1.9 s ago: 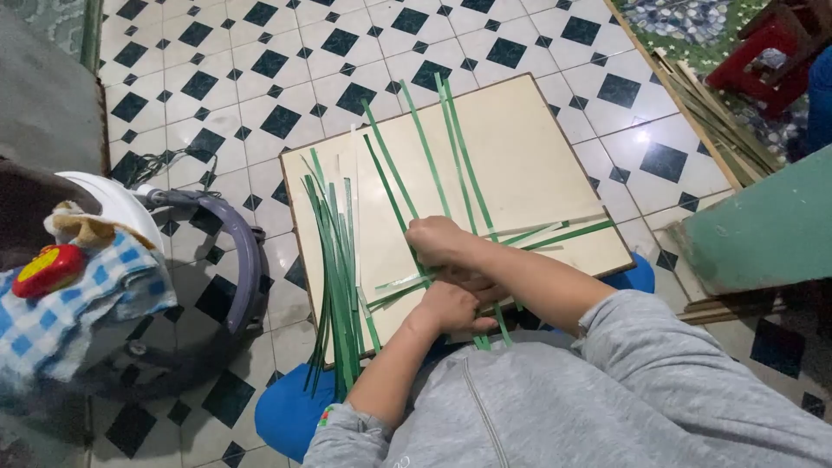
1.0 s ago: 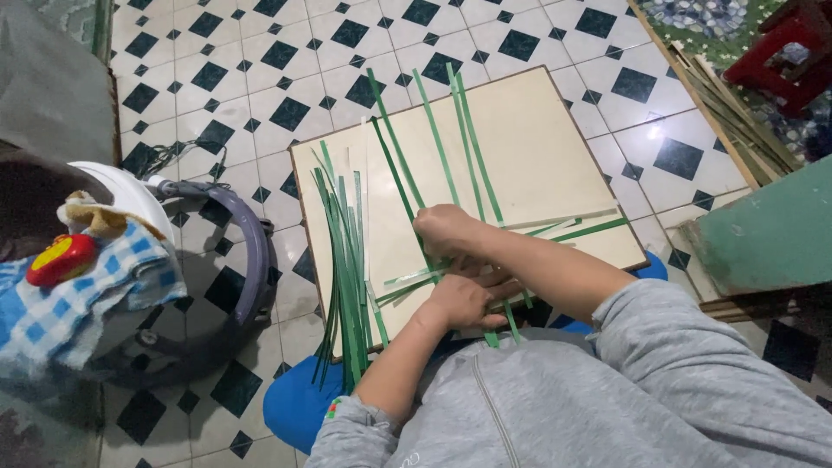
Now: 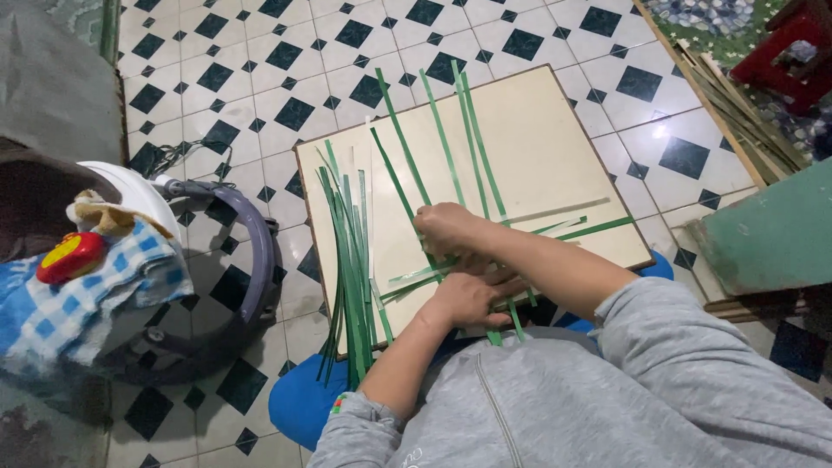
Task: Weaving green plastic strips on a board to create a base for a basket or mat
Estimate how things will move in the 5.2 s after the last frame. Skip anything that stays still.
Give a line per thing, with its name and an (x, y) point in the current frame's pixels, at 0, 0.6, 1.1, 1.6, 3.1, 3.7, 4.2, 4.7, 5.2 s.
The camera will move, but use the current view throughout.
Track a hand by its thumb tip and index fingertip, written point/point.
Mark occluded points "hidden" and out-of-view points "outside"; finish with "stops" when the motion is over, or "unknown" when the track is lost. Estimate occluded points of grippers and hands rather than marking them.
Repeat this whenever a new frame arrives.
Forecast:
pale white plastic strip: (520, 218) (485, 221) (478, 217) (485, 234) (495, 243) stops
left hand: (534, 327)/(507, 301) (512, 320)/(529, 284) (509, 313)/(524, 280) (512, 320)/(525, 283) (507, 315)/(524, 281) (509, 318)/(526, 281) (509, 318)/(525, 285) (514, 311)/(527, 276) (516, 311)/(528, 277)
right hand: (429, 245)/(431, 239) (461, 194)/(453, 188) (486, 213)/(480, 213) (466, 236)/(459, 231) (509, 235)/(503, 233) (522, 245)/(515, 236) (522, 248)/(524, 243) (525, 248)/(524, 237) (520, 246)/(522, 234)

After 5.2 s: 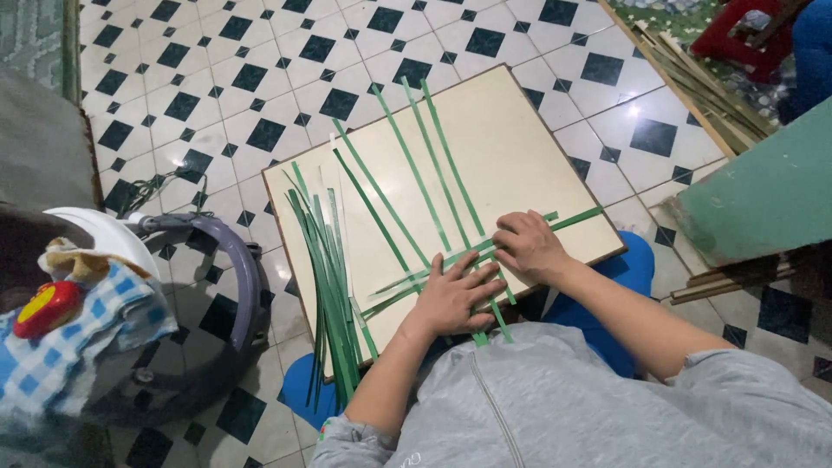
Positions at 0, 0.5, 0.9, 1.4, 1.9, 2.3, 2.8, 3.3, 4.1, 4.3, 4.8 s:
short dark green plastic strip: (381, 227) (381, 227) (381, 227) (381, 227) (381, 227) (381, 227) (381, 227) (381, 227) (381, 227) (389, 247) (403, 246)
left hand: (495, 318)/(504, 283) (494, 321)/(503, 286) (493, 321)/(503, 286) (495, 323)/(506, 284) (493, 322)/(503, 283) (495, 323)/(505, 284) (494, 322)/(505, 283) (494, 318)/(502, 279) (461, 305)/(440, 253) (436, 317)/(400, 259) (435, 321)/(412, 262)
right hand: (494, 252)/(496, 239) (493, 254)/(497, 242) (492, 253)/(498, 243) (512, 222)/(510, 221) (490, 228)/(489, 222) (509, 233)/(503, 230) (507, 241)/(497, 232) (477, 255)/(469, 250) stops

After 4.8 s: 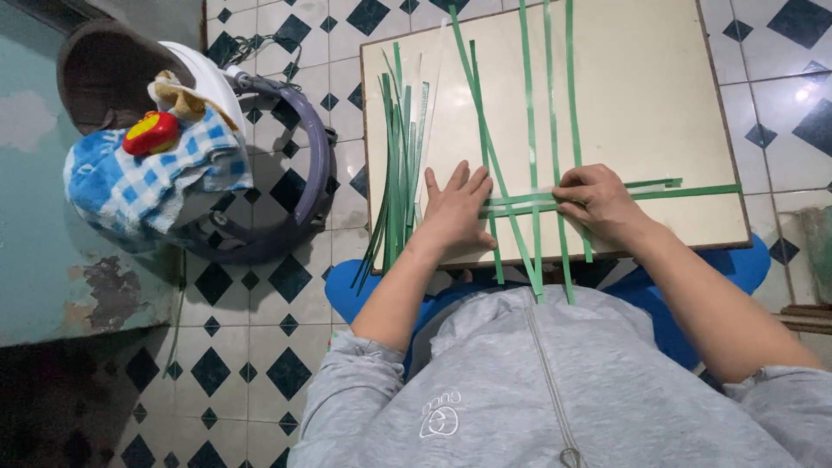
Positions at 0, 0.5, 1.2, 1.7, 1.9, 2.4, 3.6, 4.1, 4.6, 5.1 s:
left hand: (496, 248)/(491, 181) (527, 228)/(505, 167) (522, 247)/(516, 172) (495, 239)/(487, 158) (485, 237)/(480, 164) (494, 239)/(492, 167) (475, 240)/(482, 168) (497, 238)/(492, 170) (486, 236)/(505, 168) (495, 225)/(525, 187)
right hand: (560, 205)/(553, 194) (557, 205)/(553, 192) (559, 205)/(552, 191) (554, 202)/(534, 200) stops

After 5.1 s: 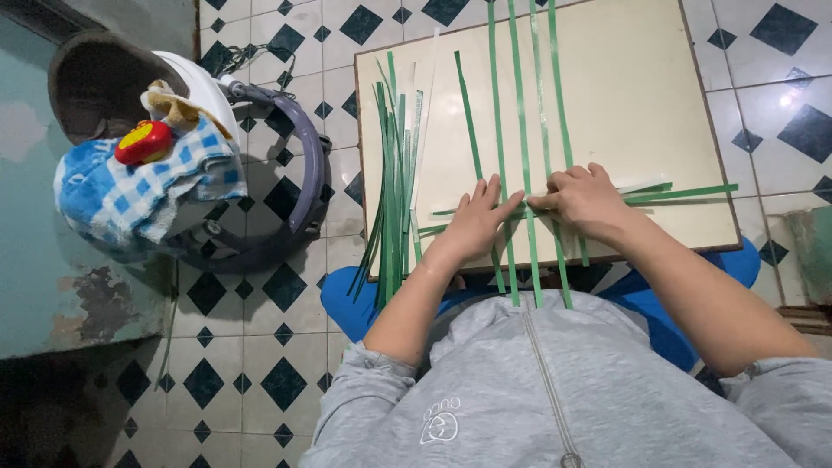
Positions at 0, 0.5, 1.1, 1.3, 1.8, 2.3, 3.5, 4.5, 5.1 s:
green plastic strip: (566, 130) (566, 130) (566, 130) (566, 130) (564, 135) (581, 119) (556, 133) stops
left hand: (492, 232)/(521, 194) (494, 232)/(546, 192) (551, 226)/(533, 182) (560, 237)/(545, 183) (562, 242)/(557, 191) stops
right hand: (549, 210)/(532, 204) (550, 212)/(544, 209) (551, 215)/(535, 206) (547, 214)/(537, 206) (563, 212)/(563, 203) (563, 259)/(565, 237) (563, 249)/(564, 193) (582, 254)/(562, 185) (582, 253)/(562, 187)

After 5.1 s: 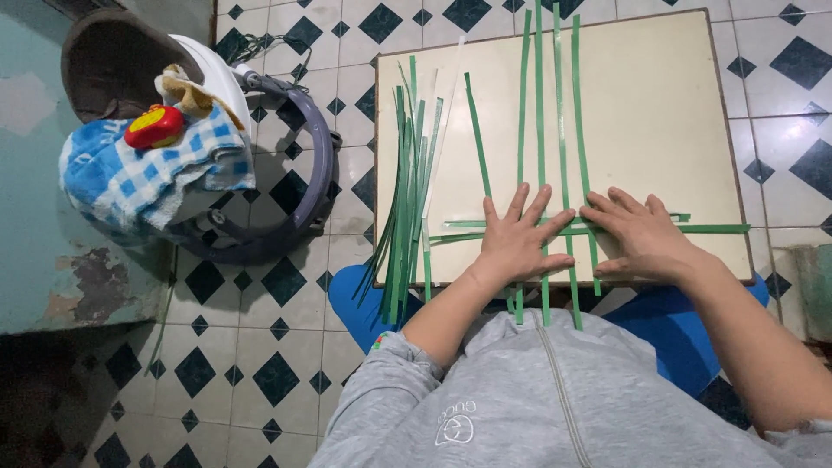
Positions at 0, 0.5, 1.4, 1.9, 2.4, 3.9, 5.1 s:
left hand: (577, 260)/(573, 207) (575, 260)/(573, 207) (577, 258)/(565, 209) (572, 260)/(555, 207) (570, 255)/(565, 209) (574, 255)/(560, 218) (566, 259)/(563, 209)
right hand: (595, 274)/(579, 207) (594, 275)/(578, 207) (481, 206)/(480, 198) (487, 200)/(488, 183) (490, 197)/(482, 187) (541, 169)/(529, 150) (499, 165)/(495, 157)

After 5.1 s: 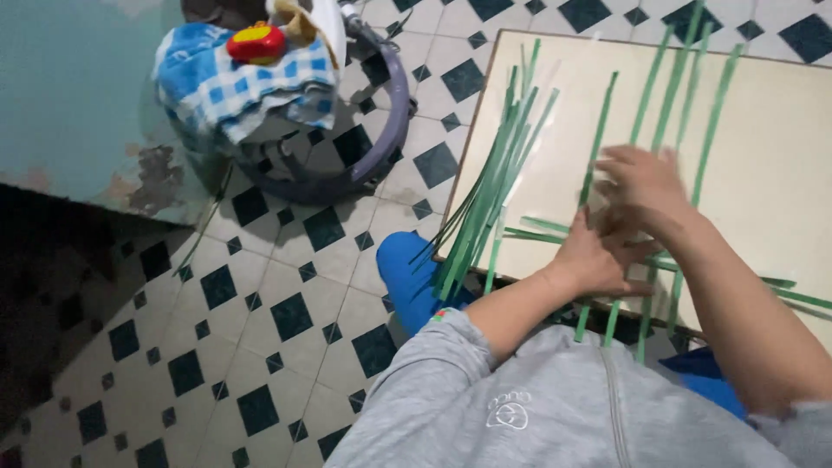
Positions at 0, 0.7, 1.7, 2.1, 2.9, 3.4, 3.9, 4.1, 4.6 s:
green plastic strip: (698, 182) (698, 182) (698, 182) (698, 182) (698, 182) (698, 182) (698, 182) (698, 182) (695, 198)
dark green plastic strip: hidden (518, 173) (760, 231) outside (766, 288) outside outside outside outside
left hand: (652, 295)/(662, 243) (656, 288)/(639, 246) (657, 291)/(670, 241) (658, 292)/(669, 241) (665, 292)/(671, 248) stops
right hand: (601, 179)/(596, 170) (520, 175)/(518, 174) outside outside (697, 258)/(692, 249) outside (809, 251)/(804, 255) (802, 259)/(790, 250) (698, 323)/(699, 304)

